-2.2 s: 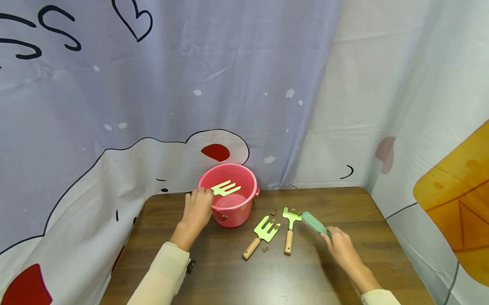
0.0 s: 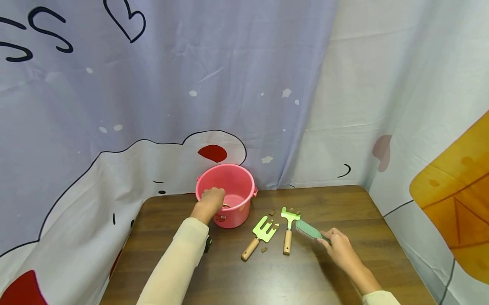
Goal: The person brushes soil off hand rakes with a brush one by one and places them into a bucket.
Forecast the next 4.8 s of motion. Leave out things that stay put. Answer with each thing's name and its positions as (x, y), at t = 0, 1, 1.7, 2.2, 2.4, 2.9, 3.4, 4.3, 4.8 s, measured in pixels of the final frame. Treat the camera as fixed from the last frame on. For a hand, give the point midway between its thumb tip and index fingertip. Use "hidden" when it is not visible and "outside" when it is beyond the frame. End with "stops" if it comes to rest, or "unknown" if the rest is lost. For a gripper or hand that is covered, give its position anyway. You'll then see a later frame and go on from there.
green hand fork with wooden handle: (225, 206) hidden hidden hidden (213, 204) stops
left hand: (221, 202) (221, 204) (224, 188) (231, 200) (236, 209) (246, 229) (252, 237) stops

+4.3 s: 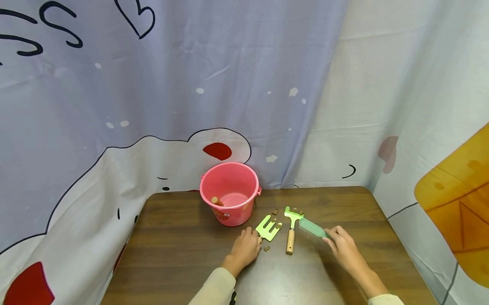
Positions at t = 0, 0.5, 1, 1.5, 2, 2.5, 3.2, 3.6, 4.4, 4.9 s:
green hand fork with wooden handle: (261, 236) (259, 235) (256, 233) (255, 233) (253, 233) (249, 231) (254, 228) (256, 227) (262, 222) (263, 223)
green scrubbing brush: (316, 230) (316, 231) (317, 232) (316, 234) (316, 234) (314, 232) (308, 226) (300, 224) (282, 226) (283, 225)
left hand: (258, 240) (257, 238) (252, 238) (250, 231) (249, 232) (245, 232) (249, 230) (251, 228) (255, 225) (256, 225)
right hand: (322, 233) (322, 235) (323, 235) (324, 237) (322, 237) (320, 235) (314, 230) (306, 228) (288, 230) (290, 229)

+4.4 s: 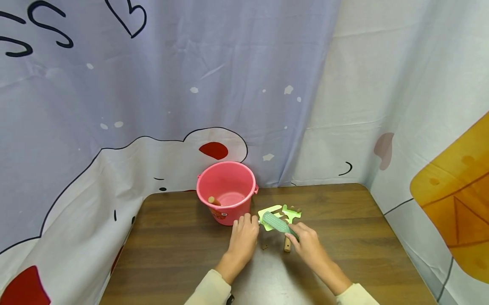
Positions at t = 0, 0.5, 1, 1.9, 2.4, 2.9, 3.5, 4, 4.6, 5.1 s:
green scrubbing brush: (280, 225) (281, 224) (285, 221) (296, 216) (300, 214) (280, 223) (285, 220) (290, 218) (305, 214) (292, 214)
right hand: (286, 228) (287, 228) (291, 225) (302, 220) (304, 218) (287, 228) (292, 224) (297, 222) (309, 219) (299, 220)

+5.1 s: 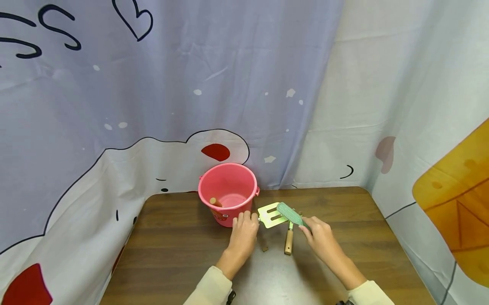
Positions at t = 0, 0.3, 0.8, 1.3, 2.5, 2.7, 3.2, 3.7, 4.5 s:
green scrubbing brush: (293, 216) (282, 223) (289, 219) (296, 217) (301, 218) (293, 220) (281, 223) (290, 220) (306, 222)
right hand: (299, 222) (290, 227) (295, 224) (301, 222) (307, 224) (300, 225) (288, 227) (296, 225) (311, 227)

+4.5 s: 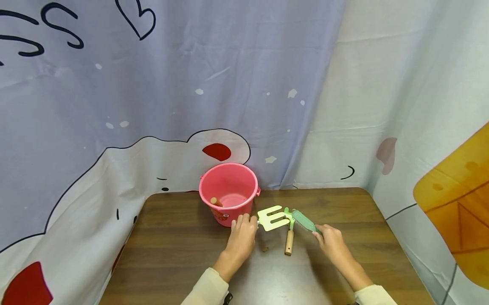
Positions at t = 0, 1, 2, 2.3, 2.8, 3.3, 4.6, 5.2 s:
green scrubbing brush: (307, 223) (288, 222) (297, 221) (304, 219) (309, 218) (287, 223) (305, 217) (313, 220)
right hand: (312, 228) (296, 227) (302, 225) (309, 225) (314, 224) (294, 227) (311, 224) (319, 227)

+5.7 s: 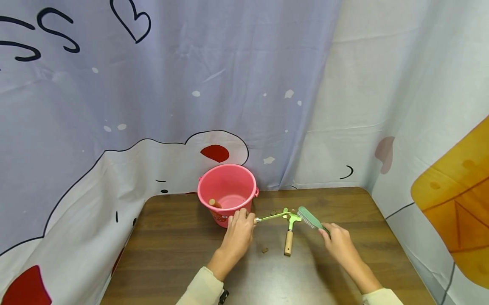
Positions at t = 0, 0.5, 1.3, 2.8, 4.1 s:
green scrubbing brush: (313, 220) (313, 218) (313, 217) (284, 220) (291, 218)
right hand: (319, 225) (319, 224) (318, 222) (291, 226) (298, 224)

